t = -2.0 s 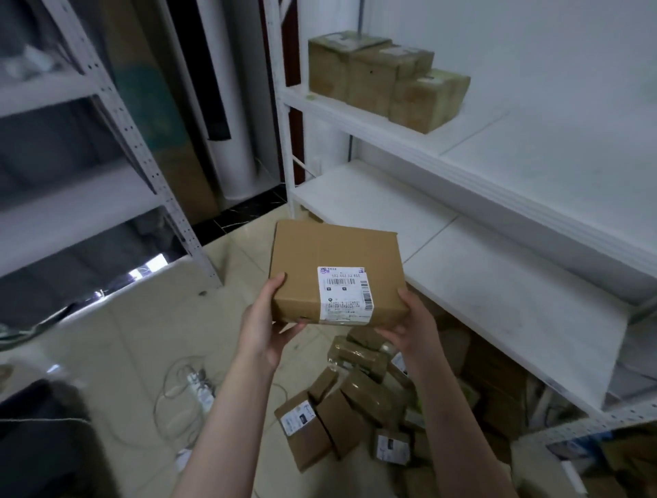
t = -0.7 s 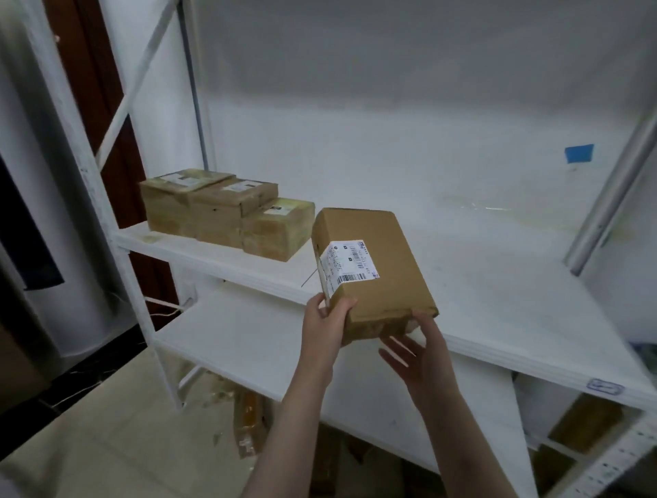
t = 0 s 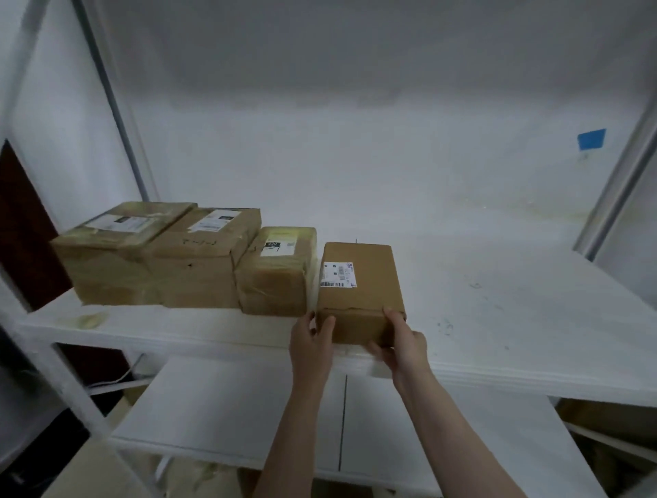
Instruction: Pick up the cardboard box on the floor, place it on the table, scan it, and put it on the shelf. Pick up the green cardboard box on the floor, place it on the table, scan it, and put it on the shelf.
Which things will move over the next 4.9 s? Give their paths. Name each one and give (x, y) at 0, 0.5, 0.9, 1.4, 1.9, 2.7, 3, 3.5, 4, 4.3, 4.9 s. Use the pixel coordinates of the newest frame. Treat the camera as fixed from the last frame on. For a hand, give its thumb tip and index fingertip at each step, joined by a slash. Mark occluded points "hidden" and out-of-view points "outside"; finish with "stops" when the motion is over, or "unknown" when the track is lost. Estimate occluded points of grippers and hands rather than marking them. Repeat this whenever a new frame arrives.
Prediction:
flat brown cardboard box with white label: (359, 291) (345, 288) (355, 294) stops
left hand: (333, 313)/(320, 307) (329, 312)/(306, 296) (377, 343)/(368, 323) outside outside outside outside outside outside unknown
right hand: (381, 310)/(383, 326) (369, 301)/(365, 312) (413, 335)/(420, 328) outside outside outside outside outside unknown

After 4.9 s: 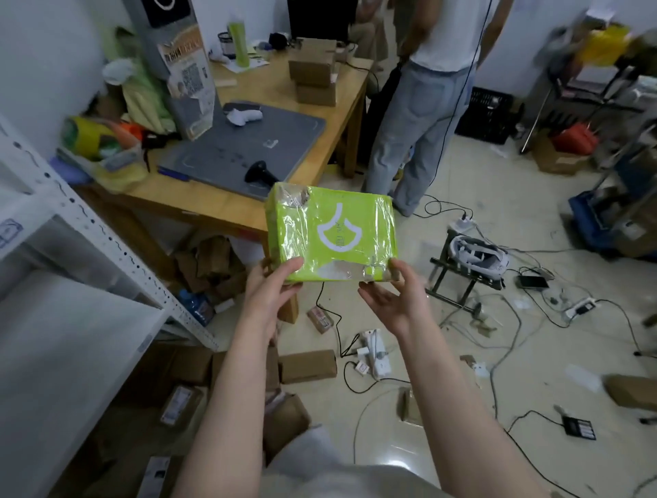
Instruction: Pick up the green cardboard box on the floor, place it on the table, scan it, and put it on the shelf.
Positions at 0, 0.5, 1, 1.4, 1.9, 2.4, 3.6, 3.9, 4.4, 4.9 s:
green cardboard box: (332, 233) (254, 192) (248, 227) (231, 211) (192, 246) (154, 251) (40, 292) (7, 315) outside (0, 313)
black handheld barcode scanner: (261, 175) (261, 175) (261, 175) (261, 175) (262, 173) (245, 181) (182, 193) (182, 201) (171, 203) (169, 186)
left hand: (303, 261)/(289, 254) (246, 224)/(168, 166) (243, 237)/(210, 180) (205, 186)/(225, 192) (204, 193)/(211, 204) (175, 190)/(181, 205) (148, 241)/(78, 286) (137, 253)/(70, 317) (123, 262)/(61, 325) (112, 263)/(64, 316)
right hand: (384, 262)/(381, 272) (296, 182)/(287, 206) (250, 158)/(243, 183) (269, 160)/(249, 173) (269, 175)/(271, 177) (244, 184)/(245, 184) (190, 226)/(200, 223) (189, 237)/(193, 228) (180, 239)/(185, 227) (176, 230)/(180, 218)

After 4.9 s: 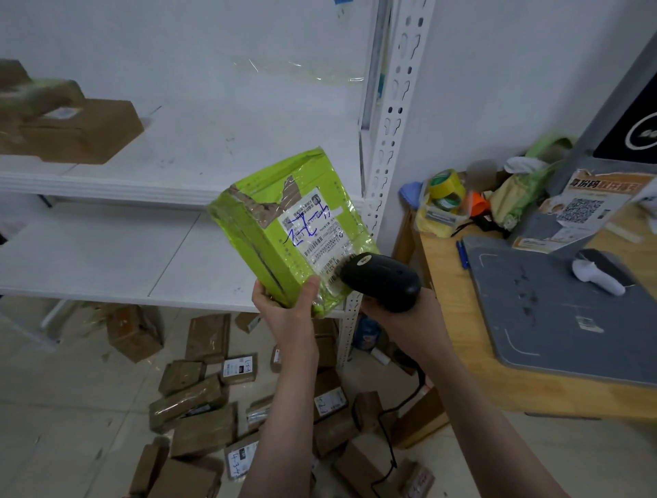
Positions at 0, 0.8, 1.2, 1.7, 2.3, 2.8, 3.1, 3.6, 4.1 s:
green cardboard box: (294, 231) (405, 300) (448, 307) (454, 298) (413, 289) (227, 297) (37, 380) outside outside
black handheld barcode scanner: (383, 283) (521, 339) (543, 339) (539, 328) (551, 328) (502, 345) hidden hidden hidden
left hand: (313, 277)/(269, 272) (394, 307)/(391, 311) (423, 312)/(423, 313) (436, 301)/(426, 307) (392, 295)/(390, 301) (218, 316)/(222, 320) (12, 414)/(33, 338) outside outside
right hand: (366, 305)/(375, 302) (492, 352)/(493, 351) (518, 356)/(519, 357) (521, 351)/(523, 352) (495, 322)/(520, 322) (297, 279)/(318, 262) (129, 329)/(159, 251) outside (25, 213)/(69, 178)

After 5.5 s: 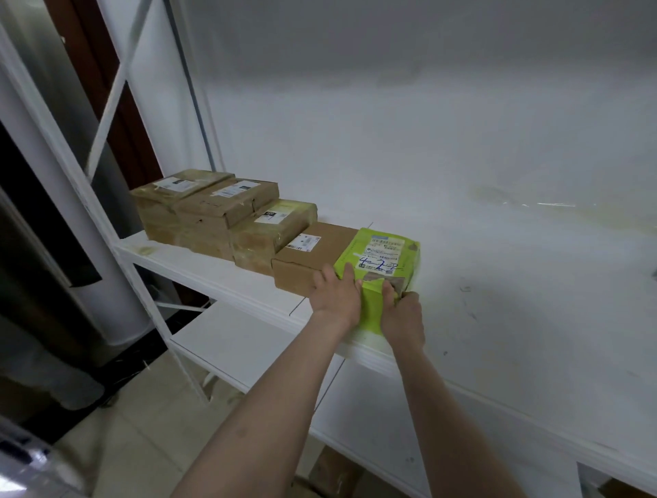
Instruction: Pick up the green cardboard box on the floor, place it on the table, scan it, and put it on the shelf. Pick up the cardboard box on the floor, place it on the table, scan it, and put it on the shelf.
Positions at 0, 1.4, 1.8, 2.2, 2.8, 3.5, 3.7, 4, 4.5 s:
left hand: (355, 278)/(344, 263) outside outside outside outside outside outside outside outside
right hand: (389, 282)/(399, 300) outside outside outside outside outside outside outside outside

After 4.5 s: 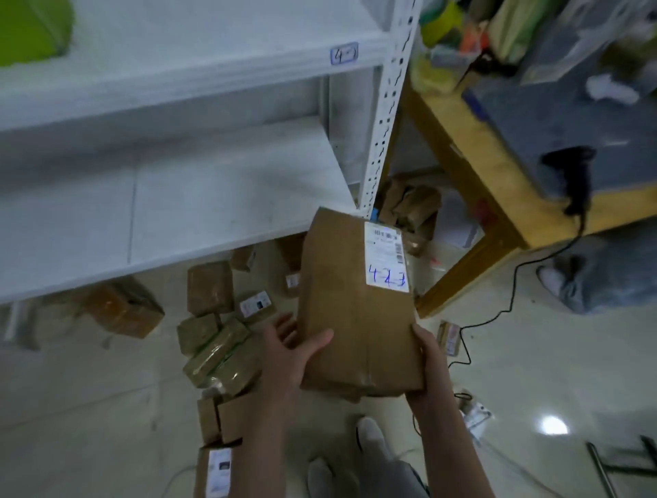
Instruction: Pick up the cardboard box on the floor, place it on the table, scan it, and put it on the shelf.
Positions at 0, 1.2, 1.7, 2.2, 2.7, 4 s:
black handheld barcode scanner: (573, 175) (573, 175) (574, 163) (560, 169) (536, 134) (633, 24)
large brown cardboard box marked 4-2-3: (359, 303) (647, 65) (576, 66) (546, 62) (507, 90) (527, 85)
left hand: (337, 331)/(296, 310) (620, 112)/(543, 122) (576, 100)/(517, 113) (552, 91)/(474, 107) (516, 123)/(439, 132) (541, 167)/(437, 137)
right hand: (407, 324)/(393, 325) outside (596, 162)/(591, 176) (571, 181)/(571, 187) (544, 148)/(540, 138) (591, 56)/(606, 56)

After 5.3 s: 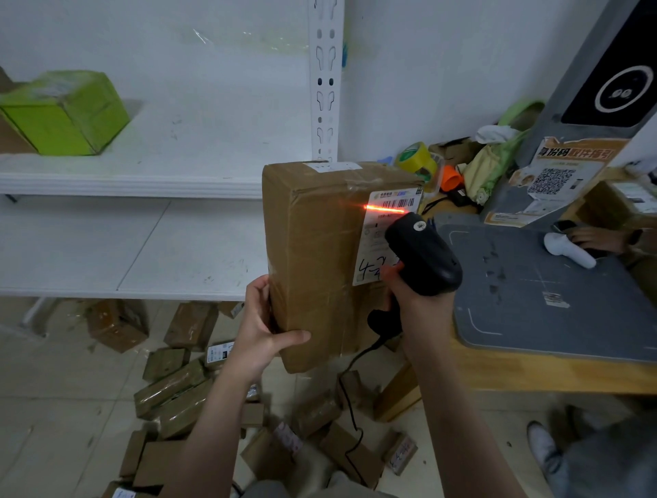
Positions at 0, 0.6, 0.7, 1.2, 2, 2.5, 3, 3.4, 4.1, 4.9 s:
black handheld barcode scanner: (423, 257) (475, 285) (491, 294) (498, 308) (490, 315) (452, 341) hidden hidden hidden hidden
large brown cardboard box marked 4-2-3: (334, 262) (330, 279) (341, 289) (374, 302) (351, 287) (192, 271) outside outside (150, 149) (128, 118)
left hand: (316, 336)/(282, 279) (336, 330)/(289, 289) (344, 330)/(299, 296) (376, 333)/(342, 309) (344, 317)/(326, 304) (170, 316)/(181, 300) outside outside (121, 162)/(112, 150) (129, 145)/(101, 118)
right hand: (383, 272)/(397, 273) (448, 299)/(461, 291) (468, 310)/(476, 305) (483, 322)/(489, 325) (474, 311)/(499, 309) (254, 277)/(269, 260) outside/(16, 297) outside/(32, 207) (184, 161)/(200, 164) (157, 127)/(160, 118)

